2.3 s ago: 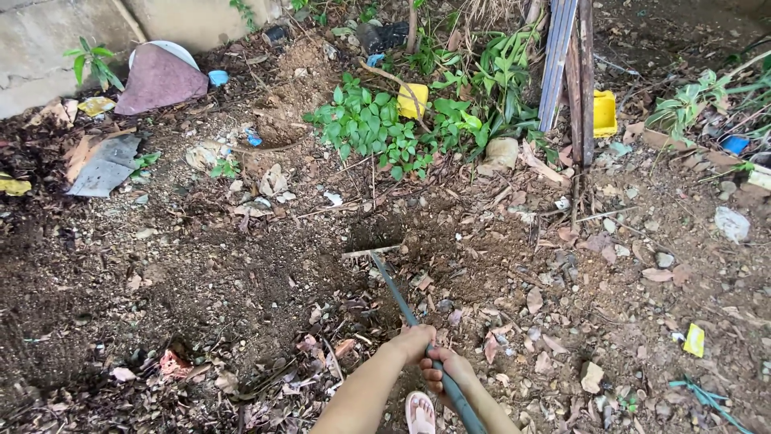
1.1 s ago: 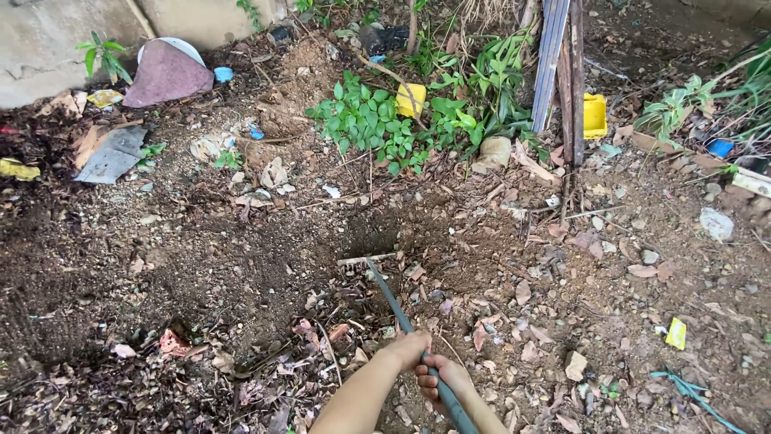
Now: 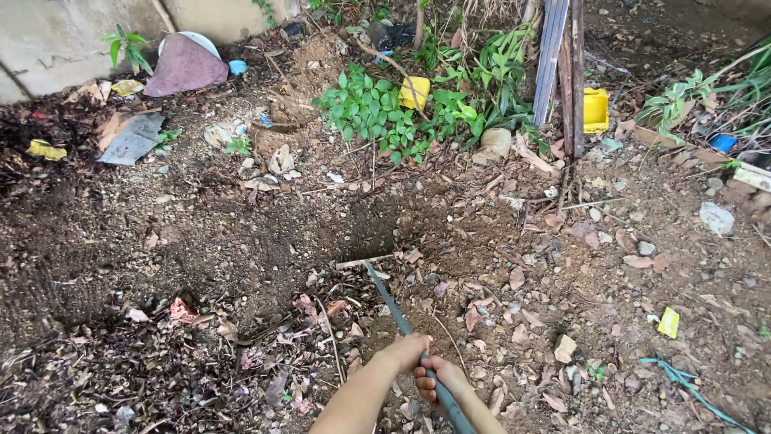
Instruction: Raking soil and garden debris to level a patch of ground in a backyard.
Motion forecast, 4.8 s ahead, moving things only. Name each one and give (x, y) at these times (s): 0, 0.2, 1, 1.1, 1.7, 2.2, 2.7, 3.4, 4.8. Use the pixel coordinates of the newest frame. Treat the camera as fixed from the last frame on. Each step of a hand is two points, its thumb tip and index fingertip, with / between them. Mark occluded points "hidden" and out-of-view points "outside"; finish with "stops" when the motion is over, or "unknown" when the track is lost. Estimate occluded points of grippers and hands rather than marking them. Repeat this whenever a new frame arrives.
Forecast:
rake with gray-green handle: (406, 330) (410, 338) (419, 348) (420, 347) (420, 332) (416, 290) (410, 249) (418, 218) (478, 138)
left hand: (419, 363)/(423, 353) (426, 371)/(429, 361) (436, 378)/(437, 367) (436, 377)/(438, 366) (438, 359)/(438, 349) (430, 317)/(432, 305) (420, 276)/(425, 266) (426, 242)/(430, 234) (487, 156)/(488, 150)
right hand: (423, 359)/(424, 371) (429, 370)/(430, 381) (434, 388)/(439, 383) (435, 388)/(438, 383) (436, 370)/(434, 362) (428, 325)/(430, 319) (420, 279)/(420, 276) (423, 243)/(423, 239) (484, 154)/(483, 153)

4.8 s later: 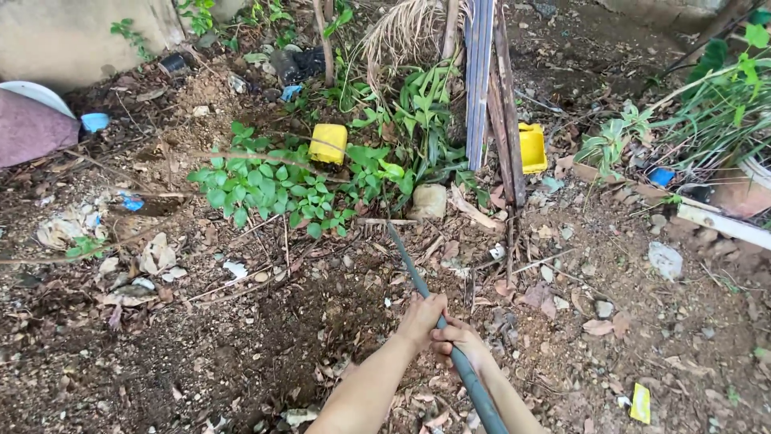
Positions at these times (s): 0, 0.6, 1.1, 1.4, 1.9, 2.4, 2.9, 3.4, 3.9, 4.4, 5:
rake with gray-green handle: (425, 293) (423, 268) (424, 280) (421, 291) (415, 311) (398, 343) (384, 378) (364, 421) outside outside outside
left hand: (441, 321)/(441, 313) (436, 294)/(437, 284) (430, 319)/(427, 280) (421, 329)/(424, 288) (426, 361)/(441, 332) (402, 387)/(418, 373) (395, 414)/(396, 419) outside outside outside outside
right hand: (437, 330)/(435, 317) (432, 296)/(433, 296) (438, 293)/(427, 310) (436, 314)/(429, 329) (434, 344)/(428, 352) (411, 377)/(407, 390) (398, 417)/outside outside outside outside outside

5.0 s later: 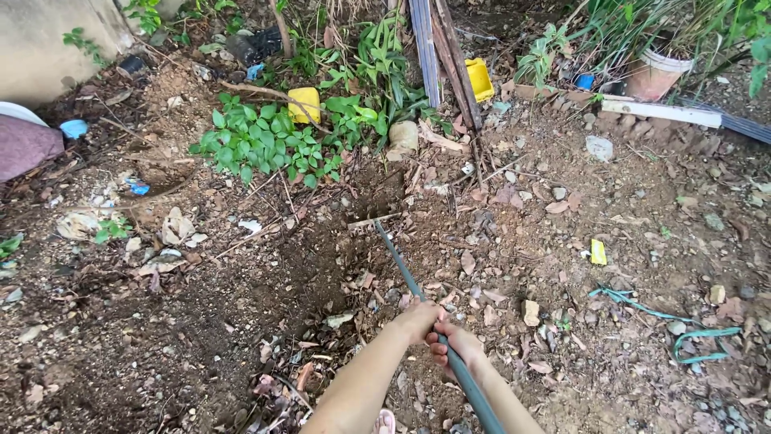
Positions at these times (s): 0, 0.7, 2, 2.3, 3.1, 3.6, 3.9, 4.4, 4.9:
rake with gray-green handle: (418, 295) (429, 345) (431, 368) (430, 360) (422, 283) (419, 262) (414, 257) (409, 258) (414, 277)
left hand: (439, 322)/(442, 323) (451, 371)/(450, 376) (449, 412)/(453, 352) (447, 392)/(453, 392) (441, 309)/(442, 310) (438, 286)/(435, 287) (427, 286)/(428, 283) (414, 260)/(416, 255) (425, 282)/(432, 283)
right hand: (438, 324)/(437, 335) (452, 379)/(451, 395) (454, 426)/(452, 419) (455, 429)/(452, 408) (440, 334)/(440, 318) (440, 299)/(438, 291) (445, 295)/(436, 285) (413, 296)/(417, 293) (418, 309)/(419, 304)

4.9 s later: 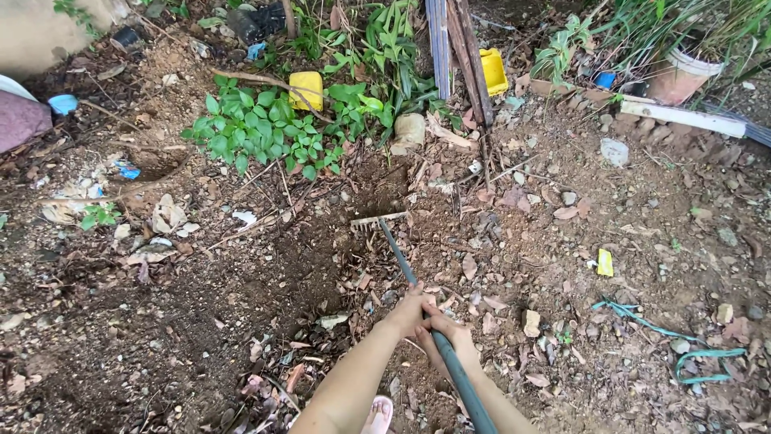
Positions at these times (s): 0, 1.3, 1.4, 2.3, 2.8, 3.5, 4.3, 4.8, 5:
rake with gray-green handle: (417, 289) (420, 370) (420, 377) (422, 424) (428, 428) (443, 422) (462, 355) (459, 270) (453, 251)
left hand: (427, 291)/(434, 292) (435, 399)/(436, 388) (436, 409)/(434, 402) outside outside/(449, 421) (456, 423)/(459, 426) (477, 368)/(478, 372) (474, 293)/(475, 298) (467, 275)/(466, 281)
right hand: (421, 332)/(422, 326) outside/(431, 431) outside outside outside outside outside (471, 336)/(478, 339) (458, 307)/(461, 310)

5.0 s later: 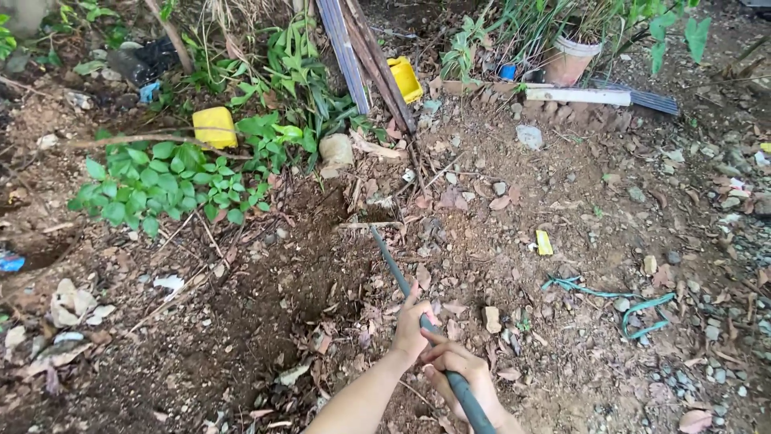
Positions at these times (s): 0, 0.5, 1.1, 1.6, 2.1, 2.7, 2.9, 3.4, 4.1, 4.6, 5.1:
rake with gray-green handle: (411, 298) (397, 294) (396, 327) (390, 370) outside outside outside outside outside outside outside
left hand: (430, 314)/(431, 321) (417, 313)/(411, 321) (414, 352)/(417, 351) (402, 394)/(411, 397) outside outside outside outside outside outside outside
right hand: (429, 371)/(433, 374) (399, 377)/(405, 355) (400, 406)/(404, 417) outside outside outside outside outside outside outside outside

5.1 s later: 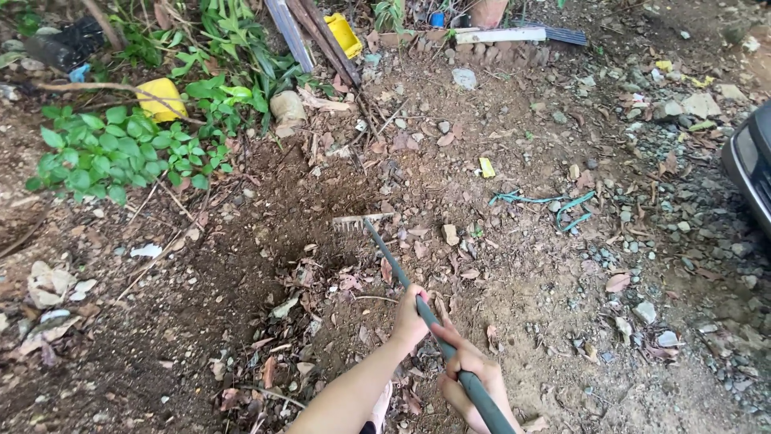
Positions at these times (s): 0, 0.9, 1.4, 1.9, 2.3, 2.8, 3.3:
rake with gray-green handle: (410, 289) (418, 223) (416, 228) (413, 260) (411, 292) (411, 332) (435, 374)
left hand: (428, 305)/(423, 300) (432, 249)/(428, 241) (432, 260)/(429, 249) (426, 292)/(429, 284) (423, 322)/(428, 317) (425, 359)/(429, 352) (448, 403)/(456, 395)
right hand: (442, 378)/(453, 377) (437, 275)/(444, 276) (431, 270)/(435, 278) (434, 315)/(437, 325) (437, 358)/(439, 369) (445, 418)/(448, 429) outside

